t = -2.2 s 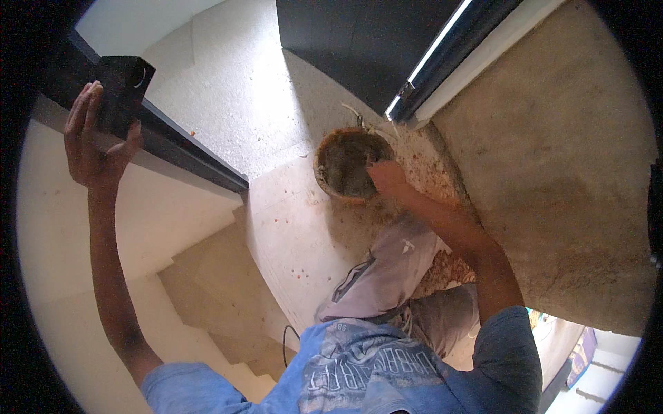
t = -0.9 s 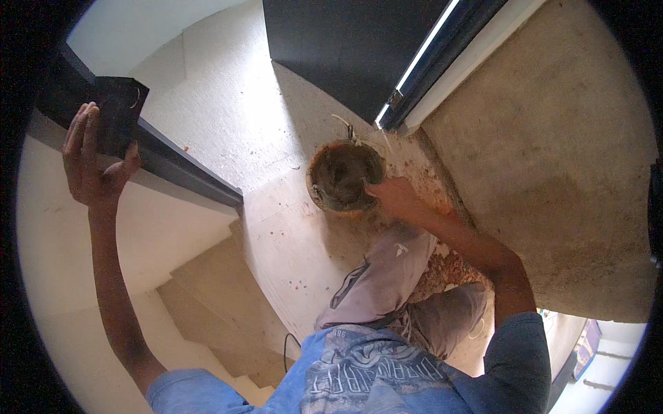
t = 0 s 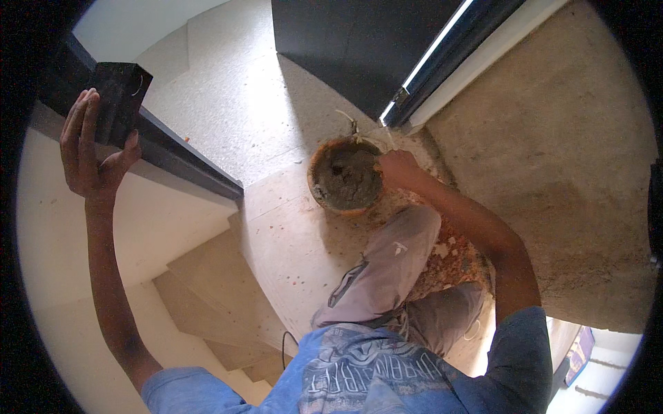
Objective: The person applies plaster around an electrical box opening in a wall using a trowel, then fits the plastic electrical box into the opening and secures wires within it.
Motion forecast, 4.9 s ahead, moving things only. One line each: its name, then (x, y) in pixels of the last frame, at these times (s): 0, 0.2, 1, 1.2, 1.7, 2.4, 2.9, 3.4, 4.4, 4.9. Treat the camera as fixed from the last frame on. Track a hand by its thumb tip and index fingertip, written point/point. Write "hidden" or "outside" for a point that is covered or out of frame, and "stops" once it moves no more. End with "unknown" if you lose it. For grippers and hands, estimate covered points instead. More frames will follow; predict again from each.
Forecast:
black plastic electrical box: (119, 100) (126, 92) (123, 89) (121, 95) (123, 88) (120, 94) (124, 90) (124, 89) (123, 92) (131, 84)
trowel with wooden handle: (373, 166) (362, 184) (356, 179) (375, 182) (363, 164) (369, 183) (361, 157) (365, 181) (371, 160) (376, 194)
left hand: (128, 117)/(97, 92) (130, 116)/(99, 88) (134, 109)/(103, 78) (128, 115)/(98, 86) (131, 109)/(102, 80) (127, 111)/(100, 84) (131, 107)/(105, 80) (134, 104)/(107, 77) (129, 109)/(100, 84) (127, 108)/(101, 81)
right hand: (386, 182)/(385, 172) (362, 191)/(367, 186) (373, 195)/(362, 179) (392, 199)/(380, 181) (378, 180)/(366, 165) (384, 193)/(379, 183) (374, 178)/(371, 165) (376, 187)/(374, 177) (382, 171)/(379, 163) (393, 195)/(387, 186)

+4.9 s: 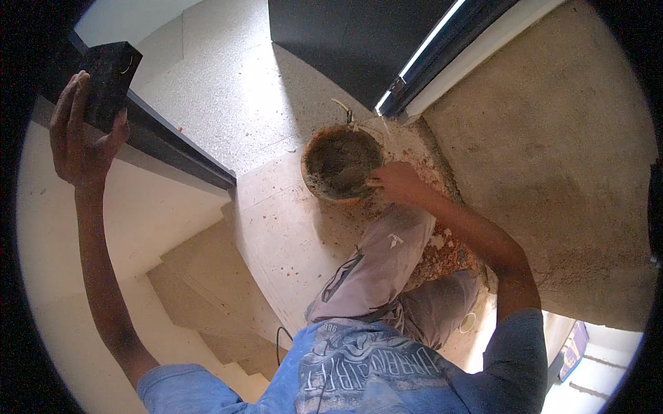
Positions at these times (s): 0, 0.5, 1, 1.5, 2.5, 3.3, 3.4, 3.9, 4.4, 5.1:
black plastic electrical box: (111, 83) (103, 93) (106, 90) (100, 99) (65, 85) hidden hidden (101, 54) (109, 71) outside
trowel with wooden handle: (366, 183) (347, 177) (361, 157) (353, 172) hidden (336, 174) (349, 172) (339, 182) (400, 203) hidden
right hand: (383, 184)/(377, 175) (364, 187)/(357, 179) (374, 172)/(368, 157) (353, 173)/(358, 176) (356, 194)/(358, 181) (336, 173)/(348, 181) (350, 174)/(365, 183) (342, 191)/(346, 184) (413, 244)/(410, 234) unknown

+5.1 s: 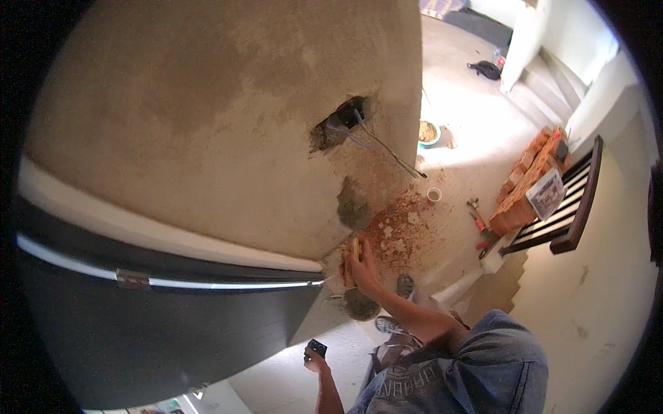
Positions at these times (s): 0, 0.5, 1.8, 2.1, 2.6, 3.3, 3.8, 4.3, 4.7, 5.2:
black plastic electrical box: (316, 350) (330, 183) (330, 77) (332, 81) (332, 76) (337, 70) (334, 71) (341, 77) (345, 74) (349, 73)
trowel with wooden handle: (354, 226) (377, 231) (294, 185) (329, 166) (308, 165) (326, 188) (313, 169) (301, 160) (295, 185) (323, 144)
short blue and white wires: (344, 132) (344, 132) (340, 110) (342, 115) (346, 111) (337, 109) (333, 111) (338, 115) (342, 113) (350, 113)
left hand: (304, 349)/(311, 353) (306, 172)/(322, 172) (316, 69)/(327, 86) (320, 70)/(330, 86) (318, 68)/(327, 85) (321, 63)/(330, 80) (320, 62)/(329, 77) (328, 64)/(335, 80) (332, 65)/(337, 79) (334, 65)/(340, 81)
right hand: (344, 255)/(350, 243) (365, 256)/(372, 245) (272, 196)/(291, 191) (313, 172)/(322, 172) (290, 175)/(295, 176) (301, 187)/(306, 186) (294, 177)/(301, 177) (285, 173)/(292, 174) (291, 190)/(284, 190) (305, 151)/(312, 153)

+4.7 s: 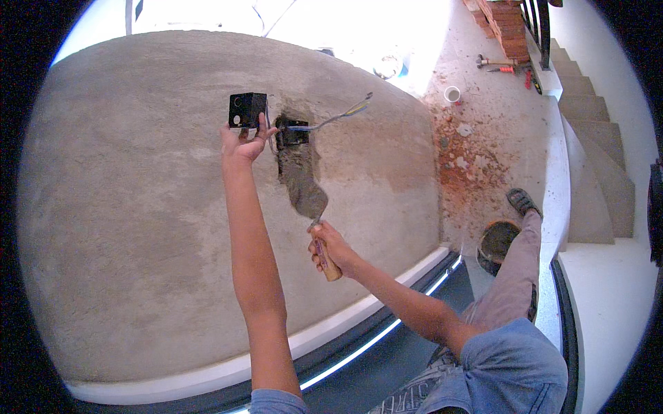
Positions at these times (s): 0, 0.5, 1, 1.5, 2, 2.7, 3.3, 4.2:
black plastic electrical box: (248, 110) (246, 106) (253, 112) (248, 113) (242, 115) (240, 123) (247, 116) (245, 111)
trowel with wooden handle: (315, 217) (298, 166) (327, 172) (314, 192) (318, 197) (326, 182) (318, 188) (323, 150)
short blue and white wires: (270, 132) (271, 125) (275, 130) (271, 123) (267, 125) (266, 127) (273, 121) (275, 110)
left hand: (231, 118)/(251, 118) (229, 117)/(251, 117) (233, 119)/(255, 117) (230, 121)/(252, 119) (226, 123)/(249, 120) (224, 132)/(249, 127) (230, 124)/(254, 121) (229, 122)/(255, 118)
right hand: (314, 225)/(312, 231) (293, 186)/(302, 181) (322, 188)/(330, 186) (314, 215)/(320, 207) (312, 206)/(314, 213) (313, 196)/(322, 196) (312, 207)/(321, 207) (302, 163)/(310, 160)

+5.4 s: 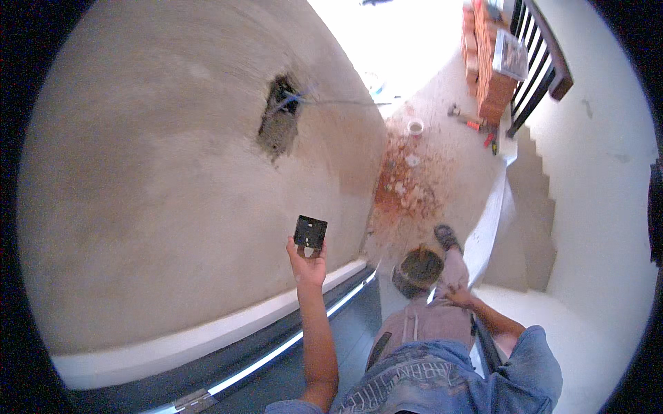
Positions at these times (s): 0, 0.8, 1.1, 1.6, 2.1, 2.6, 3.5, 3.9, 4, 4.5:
black plastic electrical box: (310, 232) (311, 168) (309, 170) (312, 184) (306, 162) (326, 159) (303, 135) (286, 135) (284, 137) (279, 141)
short blue and white wires: (278, 108) (278, 108) (278, 108) (278, 108) (278, 108) (270, 133) (271, 125) (283, 132) stops
left hand: (288, 239)/(304, 237) (299, 174)/(301, 171) (285, 180)/(297, 174) (283, 183)/(304, 177) (296, 176)/(296, 170) (316, 169)/(317, 167) (297, 140)/(303, 143) (285, 142)/(284, 150) (283, 143)/(281, 150) (281, 150)/(274, 154)
right hand: (439, 300)/(443, 288) (297, 125)/(305, 119) (290, 120)/(296, 115) (304, 158)/(307, 153) (291, 106)/(296, 101) (293, 155)/(300, 149) (298, 104)/(298, 106) (308, 134)/(312, 134) (309, 136)/(313, 135) (351, 163)/(344, 158)

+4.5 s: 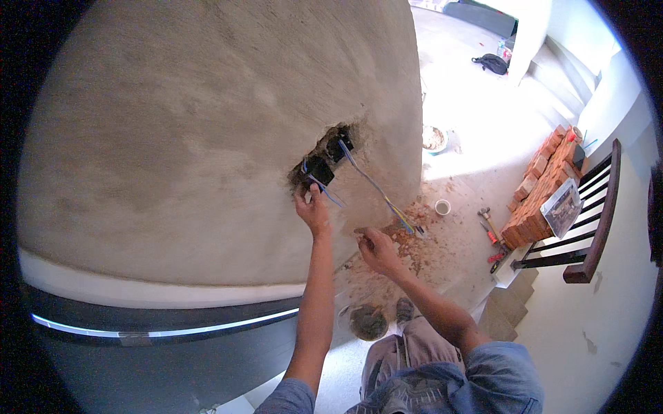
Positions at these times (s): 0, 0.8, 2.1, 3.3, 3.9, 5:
left hand: (313, 184)/(306, 180) (298, 183)/(289, 180) (315, 178)/(294, 166) stops
right hand: (359, 237)/(358, 228) (350, 192)/(345, 178) (338, 168)/(335, 160) (342, 171)/(336, 161) (330, 168)/(326, 157) (322, 156)/(317, 150)

